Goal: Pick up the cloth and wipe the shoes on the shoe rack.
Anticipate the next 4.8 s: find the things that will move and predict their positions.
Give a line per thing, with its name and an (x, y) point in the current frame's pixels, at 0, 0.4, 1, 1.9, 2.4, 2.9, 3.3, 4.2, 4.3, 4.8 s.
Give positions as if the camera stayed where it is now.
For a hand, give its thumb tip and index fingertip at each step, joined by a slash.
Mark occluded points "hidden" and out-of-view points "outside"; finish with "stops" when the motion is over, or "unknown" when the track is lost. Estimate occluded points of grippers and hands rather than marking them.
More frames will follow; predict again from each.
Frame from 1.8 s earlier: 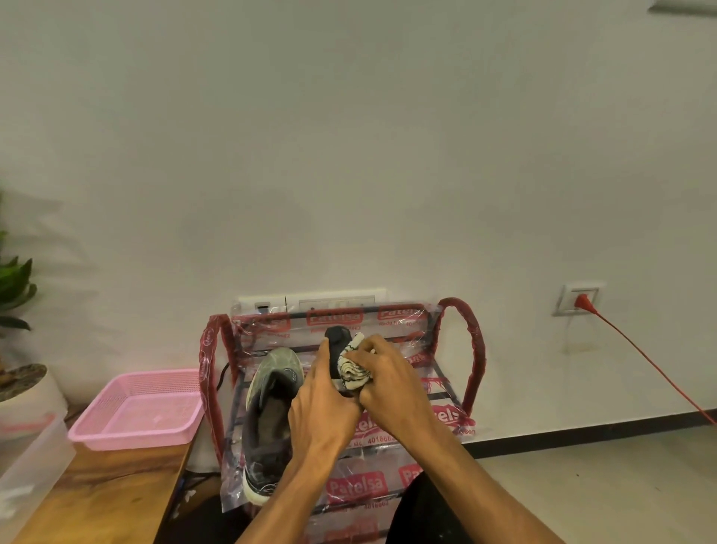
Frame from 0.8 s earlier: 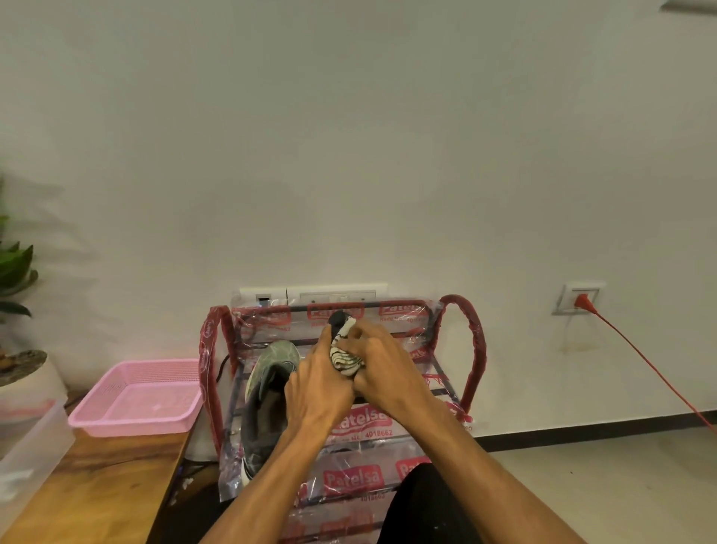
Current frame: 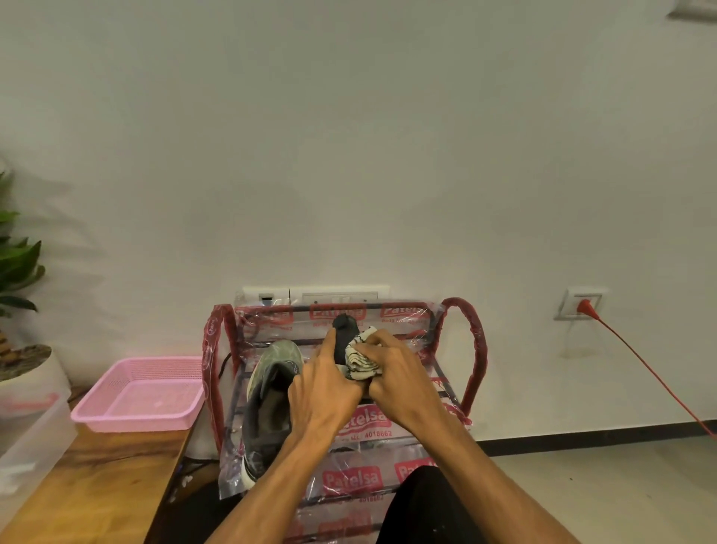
checked cleaning cloth: (360, 357) (368, 364) (378, 374) (387, 383) (376, 377) (378, 360) (390, 369) (406, 383) (393, 391) (388, 388)
grey sneaker with green logo: (344, 340) (340, 353) (345, 358) (354, 359) (347, 356) (336, 360) (359, 386) (377, 389) (373, 387) (369, 378)
left hand: (359, 364)/(341, 321) (363, 377)/(328, 329) (369, 382)/(323, 331) (375, 386)/(335, 333) (362, 381)/(331, 332) (362, 369)/(294, 340) (388, 398)/(316, 391) (392, 436)/(367, 383) (393, 440)/(371, 397) (388, 443)/(361, 433)
right hand: (368, 369)/(348, 350) (382, 384)/(359, 360) (385, 384)/(365, 359) (392, 383)/(376, 373) (383, 385)/(359, 363) (387, 371)/(368, 345) (402, 383)/(381, 363) (409, 393)/(394, 371) (406, 404)/(387, 374) (374, 432)/(361, 379)

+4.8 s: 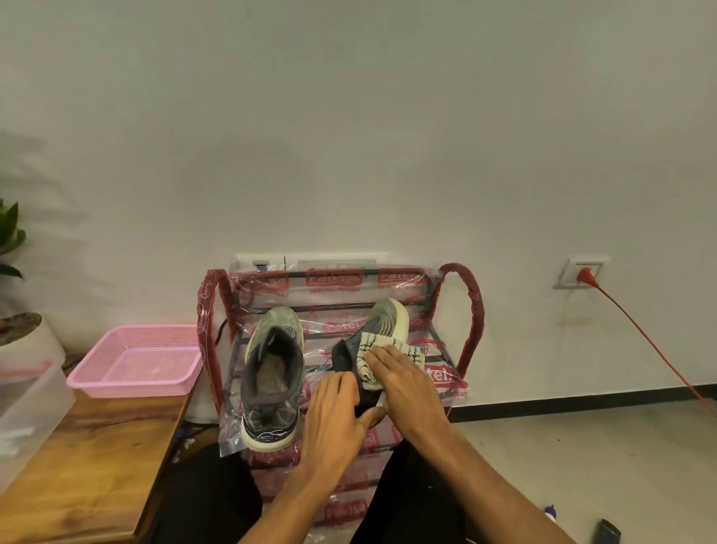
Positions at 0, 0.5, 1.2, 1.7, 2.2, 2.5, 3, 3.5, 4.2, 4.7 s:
checked cleaning cloth: (387, 353) (385, 352) (388, 355) (382, 353) (381, 352) (392, 345) (401, 339) (371, 360) (362, 365) (383, 343)
left hand: (386, 406)/(359, 397) (381, 410)/(355, 398) (378, 419)/(368, 394) (379, 419)/(373, 375) (376, 438)/(373, 398) (375, 445)/(370, 402) (375, 438)/(366, 401) (370, 431)/(365, 394) (371, 439)/(364, 402) (379, 443)/(368, 398)
right hand: (372, 396)/(359, 345) (378, 383)/(362, 332) (378, 387)/(370, 337) (377, 382)/(360, 337) (383, 381)/(355, 347) (390, 364)/(368, 331) (406, 365)/(388, 325) (378, 386)/(359, 354) (373, 368)/(357, 353) (397, 348)/(379, 329)

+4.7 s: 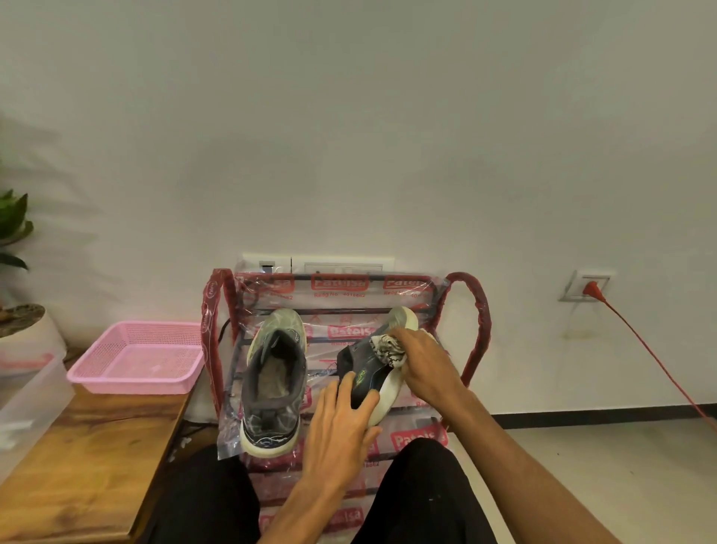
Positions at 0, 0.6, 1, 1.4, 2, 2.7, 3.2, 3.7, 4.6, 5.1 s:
checked cleaning cloth: (389, 350) (374, 365) (389, 348) (370, 369) (408, 342) (376, 361) (377, 362) (375, 363) (409, 345) (405, 360)
grey sneaker with green logo: (372, 362) (374, 342) (365, 362) (380, 342) (382, 362) (385, 345) (384, 342) (382, 342) (380, 358) (385, 347)
left hand: (381, 452)/(372, 405) (382, 428)/(367, 388) (375, 452)/(372, 414) (377, 437)/(378, 406) (377, 452)/(376, 415) (380, 443)/(375, 416) (381, 450)/(375, 416) (375, 426)/(384, 387) (353, 457)/(378, 417) (404, 387)/(399, 374)
right hand: (402, 356)/(385, 336) (386, 381)/(366, 360) (398, 366)/(372, 337) (383, 389)/(360, 356) (420, 357)/(402, 329) (391, 372)/(380, 353) (389, 374)/(378, 357) (393, 380)/(372, 371) (417, 359)/(406, 344) (409, 376)/(398, 370)

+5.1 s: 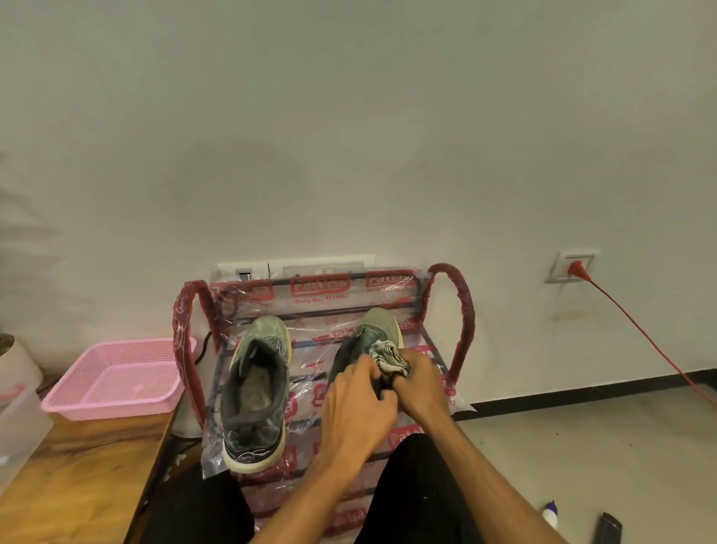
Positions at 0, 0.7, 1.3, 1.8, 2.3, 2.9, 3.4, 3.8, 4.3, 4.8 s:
checked cleaning cloth: (389, 359) (392, 361) (395, 361) (398, 356) (387, 361) (381, 344) (378, 332) (395, 325) (414, 366) (418, 359)
grey sneaker with green logo: (365, 348) (372, 376) (372, 373) (370, 375) (364, 381) (364, 378) (367, 381) (370, 379) (376, 379) (392, 376)
left hand: (387, 387)/(381, 375) (358, 361)/(362, 337) (365, 347)/(379, 327) (363, 346)/(372, 332) (358, 362)/(374, 333) (361, 353)/(379, 336) (363, 352)/(375, 339) (356, 355)/(371, 341) (363, 352)/(379, 338) (388, 347)/(392, 334)
right hand: (395, 374)/(382, 369) (398, 370)/(386, 359) (397, 367)/(386, 359) (399, 363)/(390, 354) (384, 367)/(372, 354) (389, 361)/(373, 346) (384, 346)/(375, 333) (400, 336)/(390, 334) (418, 356)/(416, 363) (423, 361)/(414, 366)

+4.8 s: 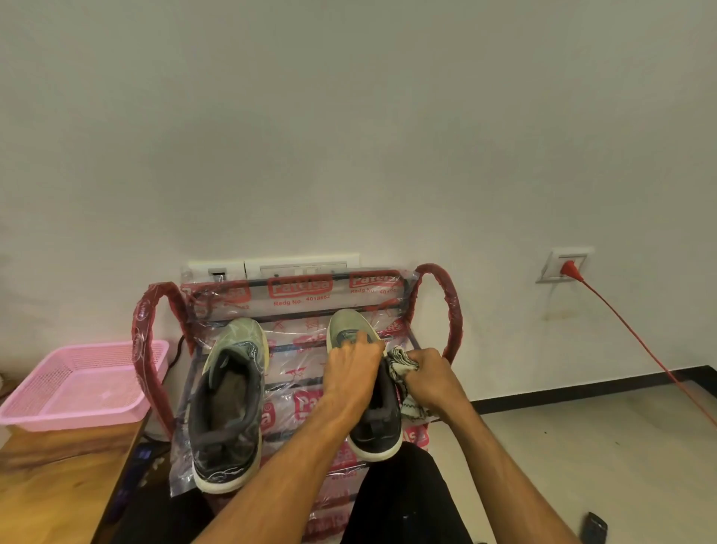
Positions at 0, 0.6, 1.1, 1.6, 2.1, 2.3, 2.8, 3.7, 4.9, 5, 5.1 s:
checked cleaning cloth: (401, 368) (404, 335) (332, 314) (288, 337) (289, 362) (296, 359) (292, 374) (275, 381) (272, 369) (269, 381) (268, 396)
grey sneaker with green logo: (372, 388) (366, 388) (357, 382) stops
grey sneaker with white heel markings: (230, 403) (230, 403) (217, 421) (222, 415) (224, 411) (235, 417) (241, 432) (243, 429) (237, 425) stops
left hand: (369, 355)/(374, 341) (354, 344)/(359, 314) (227, 367)/(249, 333) (229, 385)/(248, 346) (226, 370)/(252, 355) (227, 379)/(252, 361) (256, 407)/(266, 384) (251, 412)/(258, 401) (243, 411)/(250, 403) stops
right hand: (407, 370)/(396, 376) (410, 344)/(397, 346) (345, 327)/(322, 322) (305, 355)/(283, 356) (302, 379)/(284, 376) (312, 379)/(286, 370) (304, 391)/(282, 376) (291, 399)/(267, 376) (294, 383)/(266, 352) (291, 393)/(263, 378) (289, 408)/(255, 391)

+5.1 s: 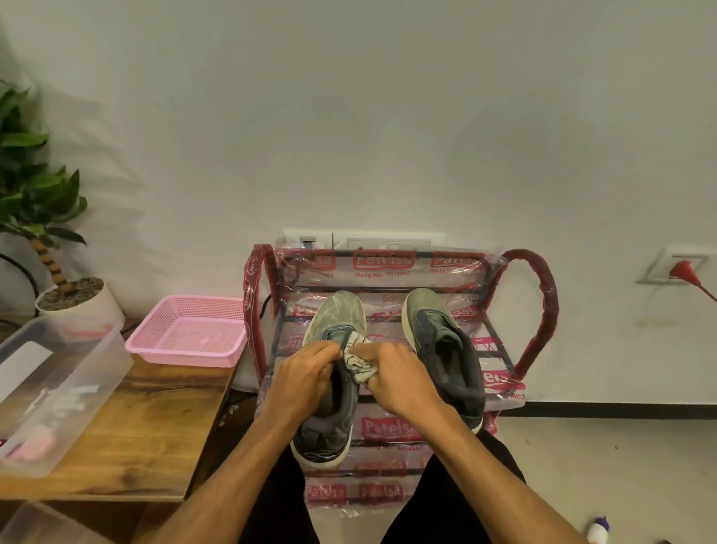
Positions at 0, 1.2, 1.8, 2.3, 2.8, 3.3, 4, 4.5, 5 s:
checked cleaning cloth: (358, 359) (361, 356) (387, 355) (335, 357) (348, 349) (345, 355) (348, 370) (364, 361) (360, 333)
left hand: (327, 371)/(338, 360) (324, 371)/(340, 356) (326, 364)/(338, 356) (320, 354)/(330, 347) (313, 358)/(324, 350) (312, 358)/(321, 348) (311, 357)/(321, 345) (329, 363)/(348, 340) (314, 370)/(333, 353)
right hand: (379, 372)/(346, 353) (380, 376)/(354, 333) (399, 368)/(378, 364) (355, 385)/(327, 341) (362, 378)/(343, 334) (355, 378)/(339, 352) (364, 385)/(339, 386) (380, 379)/(355, 377) (373, 354)/(353, 320)

